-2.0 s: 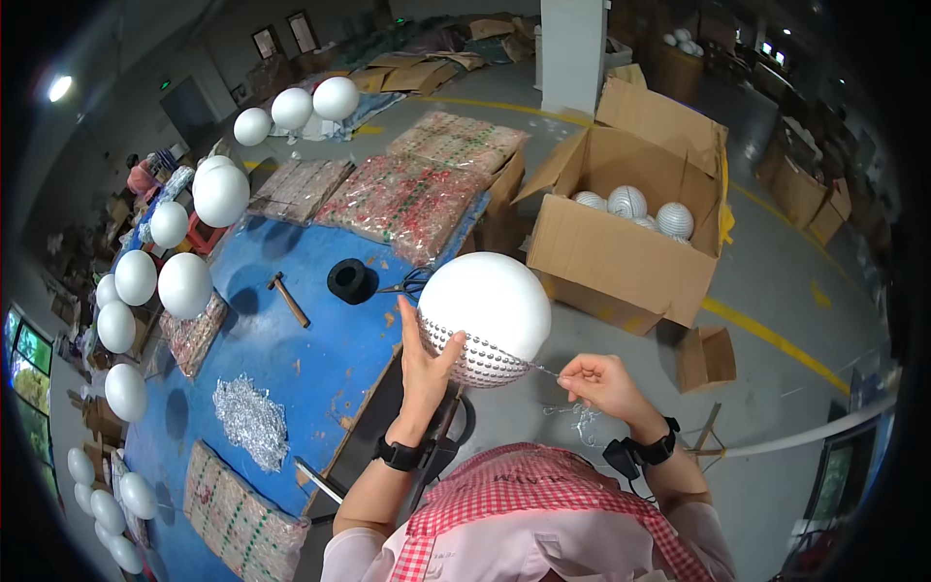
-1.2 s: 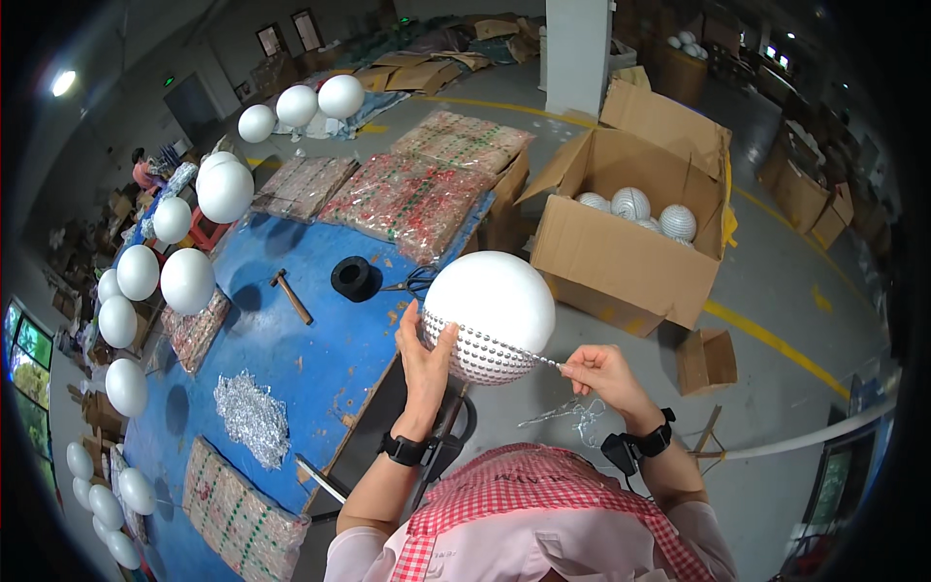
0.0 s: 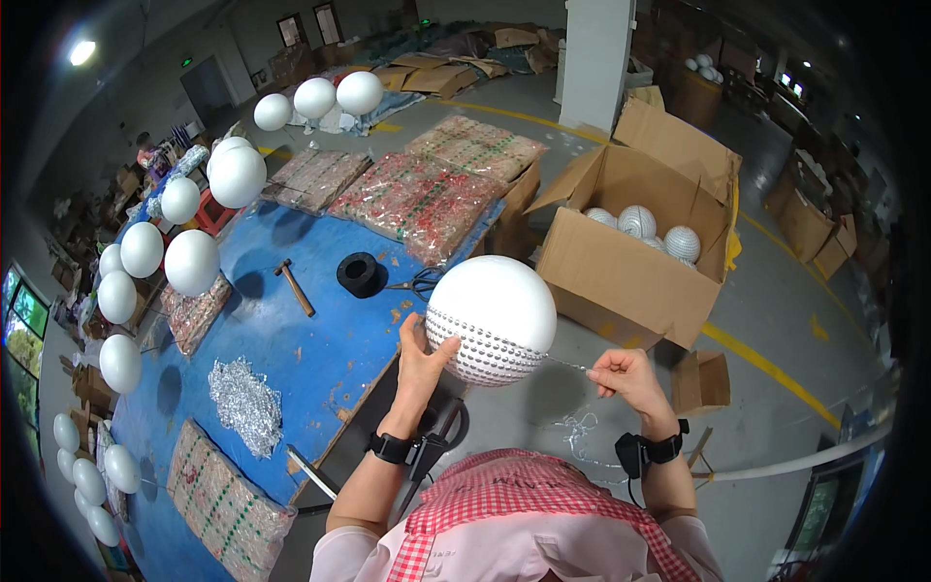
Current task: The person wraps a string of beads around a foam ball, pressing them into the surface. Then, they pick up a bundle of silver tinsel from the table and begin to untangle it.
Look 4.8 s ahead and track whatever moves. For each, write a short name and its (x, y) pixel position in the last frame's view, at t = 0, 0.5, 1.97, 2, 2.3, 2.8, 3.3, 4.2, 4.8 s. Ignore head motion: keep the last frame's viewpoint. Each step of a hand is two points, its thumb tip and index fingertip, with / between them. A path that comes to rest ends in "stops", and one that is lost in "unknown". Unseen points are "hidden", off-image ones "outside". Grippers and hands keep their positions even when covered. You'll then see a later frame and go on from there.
silver bead string: (563, 364) (567, 360) (589, 369) (590, 370) (593, 368) (600, 368) (587, 367) (586, 355) (595, 356)
left hand: (453, 337)/(418, 312) (464, 343)/(419, 316) (474, 352)/(430, 332) (477, 354)/(432, 332) (490, 358)/(437, 334) (496, 364)/(452, 332) (488, 361)/(442, 332) (500, 368)/(440, 325) (498, 368)/(440, 326)

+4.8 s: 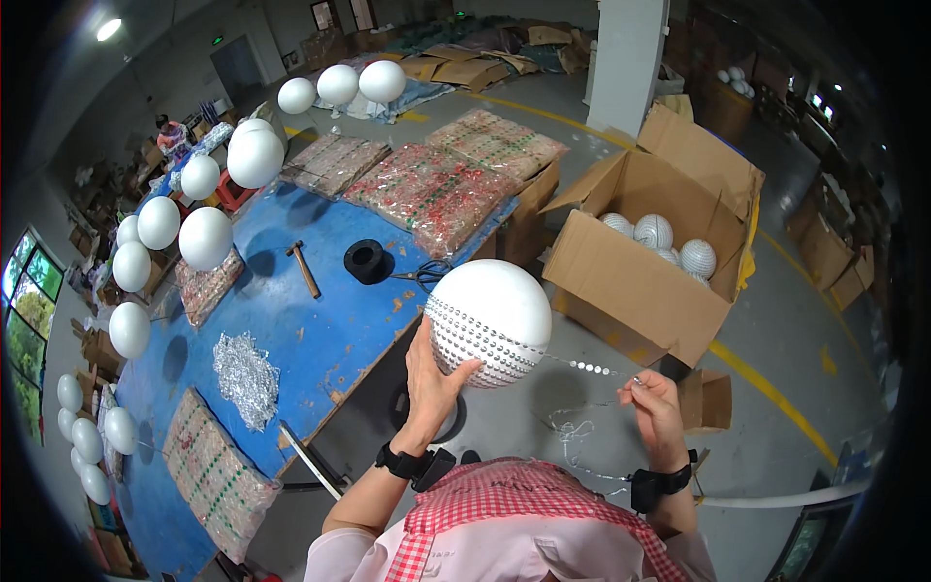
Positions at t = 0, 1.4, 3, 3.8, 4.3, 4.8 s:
silver bead string: (579, 365) (554, 374) (544, 377) (546, 385) (549, 375) (548, 384)
left hand: (478, 366)/(425, 319) (469, 361)/(434, 323) (483, 365)/(433, 318) (473, 358)/(425, 319) (454, 347)/(431, 329) (445, 350)/(427, 327)
right hand: (636, 385)/(628, 390) (573, 388)/(572, 383) (558, 394)/(558, 399) (569, 404)/(565, 412) (571, 387)/(568, 395) (566, 393)/(564, 394)

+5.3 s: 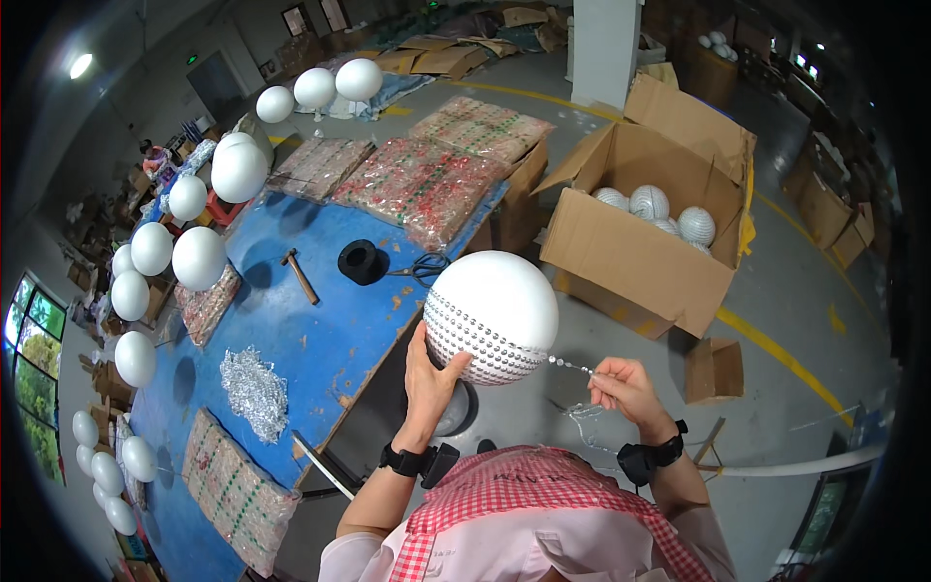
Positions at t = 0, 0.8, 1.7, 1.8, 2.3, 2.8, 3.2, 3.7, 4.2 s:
silver bead string: (563, 362) (546, 362) (545, 355) (546, 361) (545, 358) (539, 359) (539, 360) (543, 352) (548, 358)
left hand: (468, 355)/(423, 324) (493, 369)/(472, 324) (498, 379)/(474, 325) (500, 378)/(474, 326) (487, 372)/(452, 323) (483, 369)/(432, 320) (481, 365)/(428, 317) (449, 353)/(412, 316) (477, 359)/(423, 312)
right hand: (595, 377)/(591, 386) (571, 360)/(559, 364) (565, 366)/(560, 367) (568, 368)/(564, 370) (560, 366)/(557, 364) (563, 355)/(557, 368) (558, 371)/(555, 366) (565, 362)/(564, 360) (567, 358)/(564, 360)

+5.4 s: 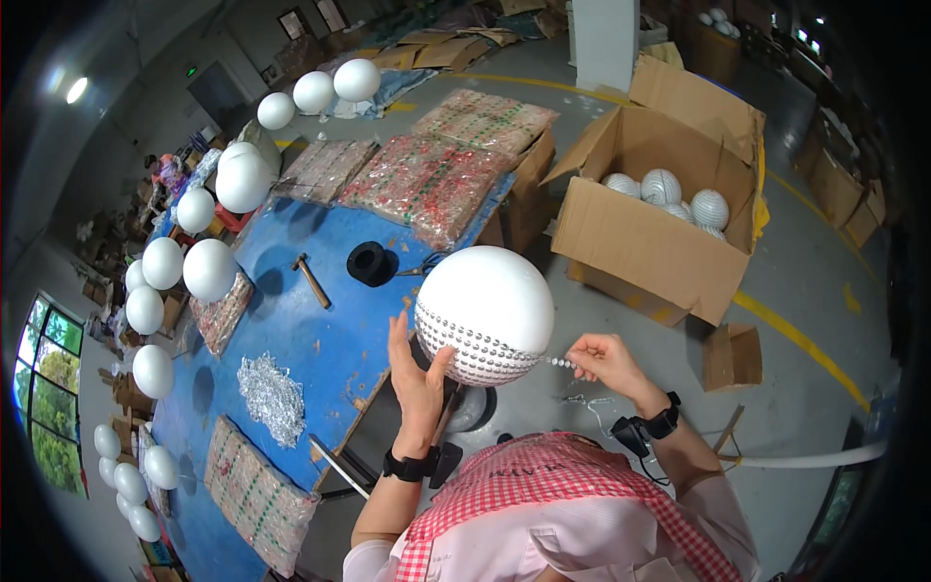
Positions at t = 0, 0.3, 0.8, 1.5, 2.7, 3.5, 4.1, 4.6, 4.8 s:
silver bead string: (553, 361) (556, 355) (552, 355) (550, 351) (535, 358) (534, 345) (544, 337) (540, 342) (552, 332)
left hand: (446, 349)/(409, 318) (477, 360)/(445, 317) (485, 360)/(457, 324) (481, 359)/(450, 324) (474, 349)/(448, 320) (478, 350)/(444, 319) (466, 344)/(439, 317) (474, 347)/(447, 315) (481, 349)/(456, 318)
right hand: (570, 358)/(569, 361) (576, 366)/(568, 382) (594, 368)/(584, 368) (577, 364)/(575, 357) (556, 371)/(553, 366) (554, 348)/(548, 351) (558, 343)/(559, 344) (556, 349)/(554, 348) (572, 337)/(566, 348)

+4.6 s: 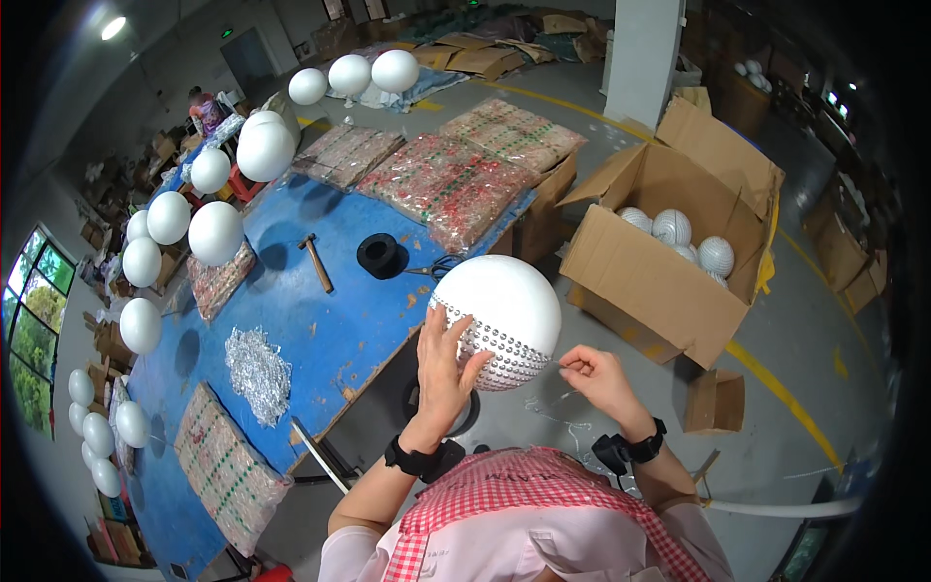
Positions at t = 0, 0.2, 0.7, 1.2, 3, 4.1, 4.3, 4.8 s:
left hand: (488, 355)/(467, 320) (494, 358)/(476, 325) (496, 363)/(482, 325) (492, 357)/(468, 319) (498, 358)/(486, 322) (492, 358)/(466, 316) (490, 357)/(460, 316) (480, 355)/(458, 322)
right hand: (564, 368)/(561, 368) (581, 360)/(573, 369) (581, 372)/(571, 375) (575, 366)/(572, 359) (584, 364)/(580, 367) (594, 361)/(581, 369) (579, 369)/(572, 370) (571, 368)/(564, 375)

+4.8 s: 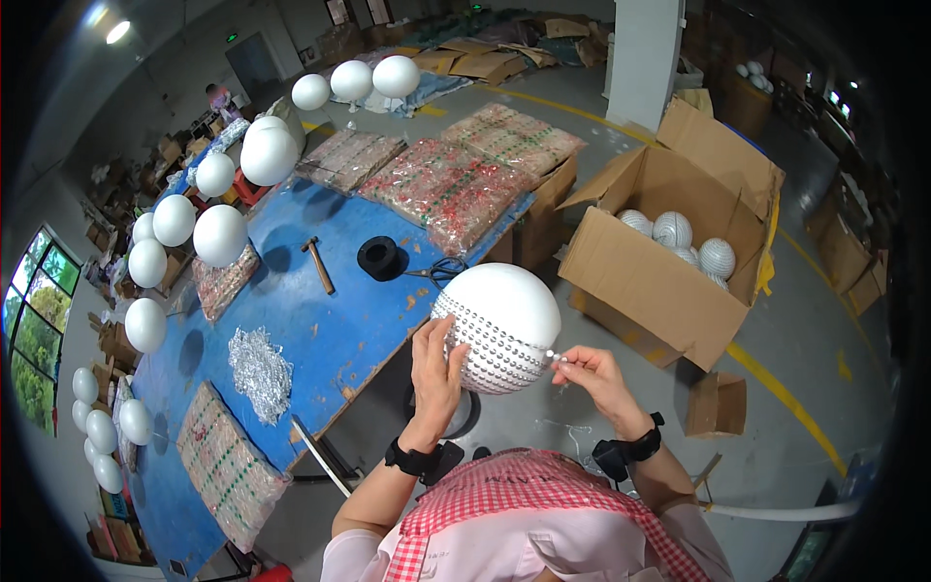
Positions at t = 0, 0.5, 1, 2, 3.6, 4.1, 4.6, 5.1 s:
silver bead string: (550, 354) (552, 351) (549, 359) (548, 370) (545, 374) (550, 369) stops
left hand: (471, 352)/(450, 319) (503, 367)/(505, 333) (507, 371)/(517, 342) (491, 359)/(447, 329) (485, 367)/(431, 326) (492, 367)/(436, 332) (482, 362)/(460, 334) (473, 354)/(446, 323)
right hand: (561, 366)/(554, 373) (562, 367)/(563, 370) (566, 364)/(559, 359) (562, 383)/(558, 387) (563, 385)/(555, 389) (562, 380)/(560, 377) (570, 363)/(559, 371) (564, 374)/(559, 374)

